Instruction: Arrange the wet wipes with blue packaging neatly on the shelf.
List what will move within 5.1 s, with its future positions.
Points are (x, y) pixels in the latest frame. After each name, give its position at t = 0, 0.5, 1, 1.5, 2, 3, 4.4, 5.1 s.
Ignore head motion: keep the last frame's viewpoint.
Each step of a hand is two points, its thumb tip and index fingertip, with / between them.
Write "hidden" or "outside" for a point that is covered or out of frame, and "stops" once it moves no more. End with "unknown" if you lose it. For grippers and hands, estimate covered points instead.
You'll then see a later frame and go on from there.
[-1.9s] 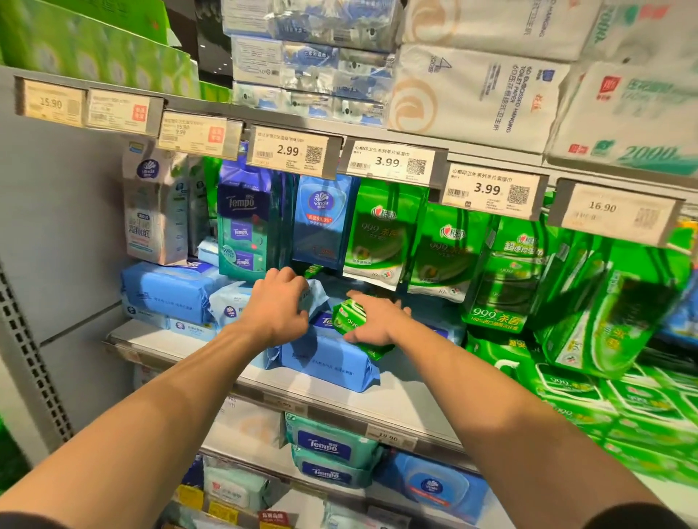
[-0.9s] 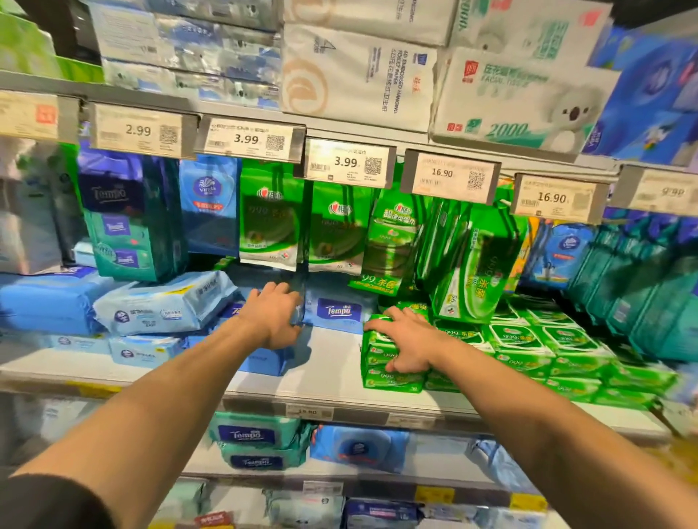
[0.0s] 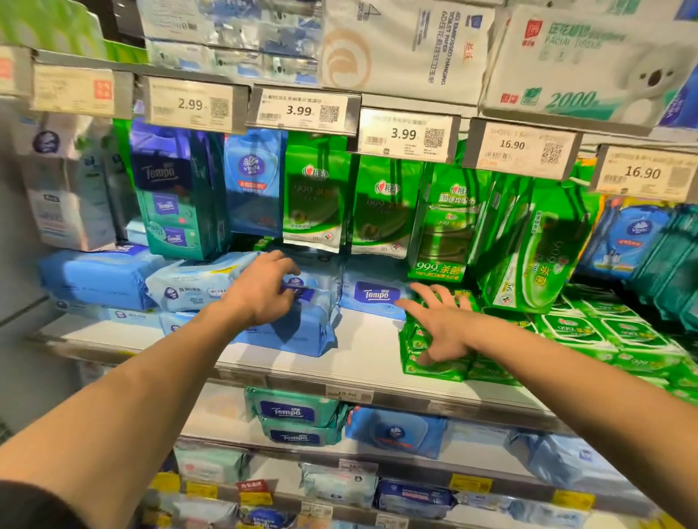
green wet wipes pack: (436, 330) (434, 316) stops
blue Tempo wipes pack: (289, 320) (289, 320) (289, 320) (289, 320) (289, 320) (285, 319) (330, 326) (329, 318)
large pale blue Vinda wipes pack: (202, 284) (208, 281) (197, 282) (198, 284) (223, 279) (204, 285) stops
left hand: (288, 291)/(295, 272) (224, 282)/(231, 273) (119, 311)/(126, 307) (153, 318)/(158, 310) (178, 302)/(177, 298) (137, 273)/(129, 271) (174, 293)/(166, 288) (180, 293)/(155, 288)
right hand: (418, 358)/(396, 298) (278, 334)/(292, 261) (198, 308)/(247, 239) (203, 301)/(234, 238) (232, 293)/(250, 241) (262, 328)/(296, 250) (330, 355)/(348, 288) (322, 347)/(325, 273)

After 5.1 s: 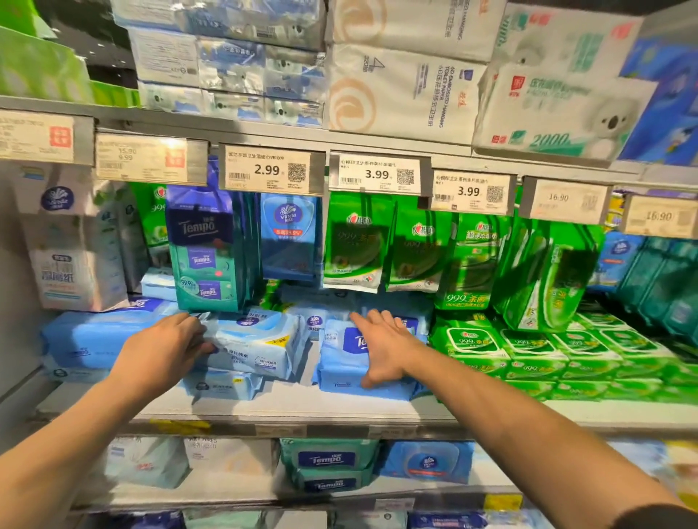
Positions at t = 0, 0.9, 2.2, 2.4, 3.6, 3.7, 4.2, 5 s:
blue Tempo wipes pack: (369, 357) (386, 342) (391, 341) (399, 340) stops
large pale blue Vinda wipes pack: (253, 341) (253, 341) (253, 341) (253, 341) (258, 340) (251, 343) (256, 358) (298, 353)
left hand: (213, 347)/(191, 346) (212, 350)/(193, 344) (211, 351)/(193, 345) (212, 352)/(194, 345) (217, 345)/(196, 349) (218, 346)/(197, 347) (205, 350)/(213, 315) (220, 351)/(224, 333)
right hand: (363, 386)/(353, 310) (392, 379)/(383, 319) (381, 376)/(362, 326) (440, 400)/(420, 370) (266, 362)/(285, 310) (242, 365)/(264, 299) (248, 371)/(284, 306) (302, 328)/(289, 341)

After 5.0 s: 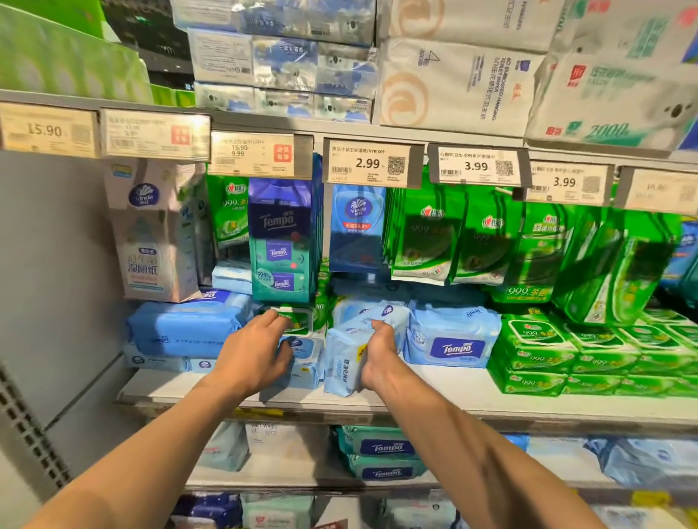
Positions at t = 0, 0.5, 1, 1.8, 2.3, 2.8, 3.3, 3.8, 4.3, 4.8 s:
large pale blue Vinda wipes pack: (363, 344) (360, 347) (358, 352) (367, 329) (363, 324) (368, 324) stops
small pale blue Vinda wipes pack: (232, 277) (232, 277) (232, 277) (232, 277) (232, 277) (232, 277) (232, 277) (235, 276) (237, 275) (227, 295)
left hand: (292, 341)/(292, 324) (279, 347)/(279, 333) (276, 351)/(276, 333) (283, 346)/(285, 329) (277, 352)/(276, 338) (251, 359)/(249, 349) (229, 303)/(210, 287) (265, 291)/(246, 278) (260, 290)/(230, 276) (239, 323)/(214, 288)
right hand: (363, 320)/(348, 333) (380, 325)/(392, 332) (376, 380)/(339, 318) (356, 353)/(360, 306) (355, 342)/(355, 294) (343, 352)/(356, 289) (274, 377)/(294, 322) (322, 408)/(340, 345) stops

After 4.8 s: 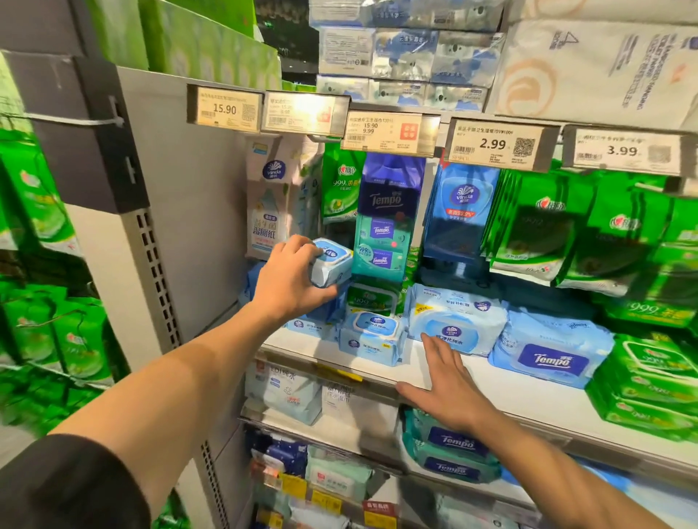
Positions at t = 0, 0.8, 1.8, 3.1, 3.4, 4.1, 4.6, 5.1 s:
small pale blue Vinda wipes pack: (329, 263) (394, 326) (385, 309) hidden (382, 307) stops
blue Tempo wipes pack: (292, 294) (292, 294) (292, 294) (294, 299) (291, 310) (422, 352) (557, 382) (559, 388)
left hand: (337, 289)/(318, 255) (395, 351)/(384, 316) (347, 320)/(355, 315) (245, 282)/(262, 254) (282, 265)/(271, 247) (307, 264)/(285, 255) (393, 314)/(384, 312) (430, 324)/(424, 321)
right hand: (398, 381)/(424, 329) (441, 381)/(464, 337) (413, 360)/(426, 321) (279, 316)/(315, 274) (283, 332)/(316, 280) (430, 393)/(449, 315) (574, 430)/(591, 349) (550, 419)/(576, 366)

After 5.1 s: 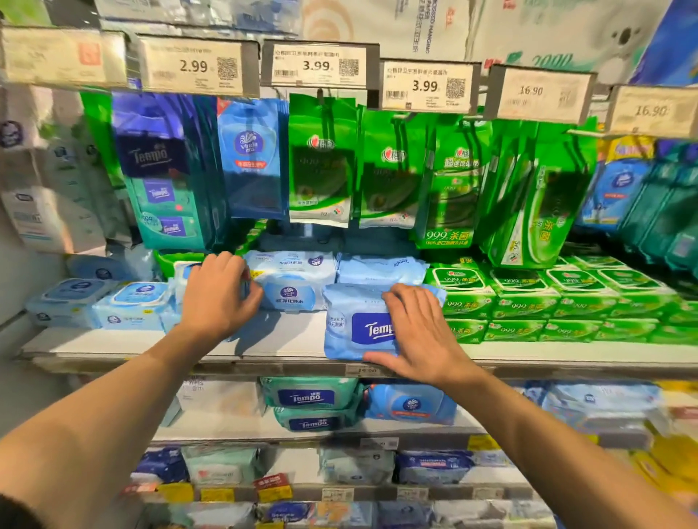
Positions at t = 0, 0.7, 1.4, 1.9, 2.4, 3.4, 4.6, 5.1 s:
small pale blue Vinda wipes pack: (190, 280) (190, 280) (190, 280) (190, 280) (190, 280) (194, 284) (30, 274) (38, 271)
left hand: (253, 287)/(240, 286) (265, 289)/(255, 284) (249, 295)/(239, 288) (170, 299)/(153, 289) (122, 298)/(108, 288) (131, 308)/(116, 292) outside outside
right hand: (364, 352)/(388, 298) (372, 342)/(371, 287) (377, 340)/(377, 288) (373, 344)/(379, 277) (281, 361)/(288, 315) (206, 320)/(216, 264) (50, 313)/(52, 268) (60, 305)/(54, 265)

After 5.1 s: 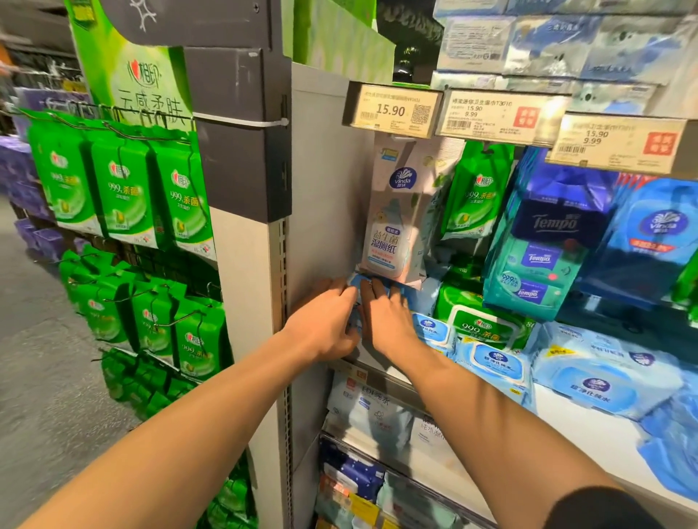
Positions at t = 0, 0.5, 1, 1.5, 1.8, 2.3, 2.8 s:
small pale blue Vinda wipes pack: (493, 371) (493, 371) (484, 371) (473, 334) (430, 317) (420, 316) (420, 316)
left hand: (361, 327)/(359, 300) (389, 346)/(368, 312) (444, 360)/(404, 317) (415, 352)/(376, 308) (403, 350)/(371, 303) (406, 349)/(374, 301) (422, 362)/(388, 314)
right hand: (369, 321)/(370, 284) (394, 342)/(403, 308) (483, 401)/(487, 344) (470, 356)/(480, 308) (431, 336)/(439, 294) (425, 335)/(429, 292) (409, 344)/(438, 293)

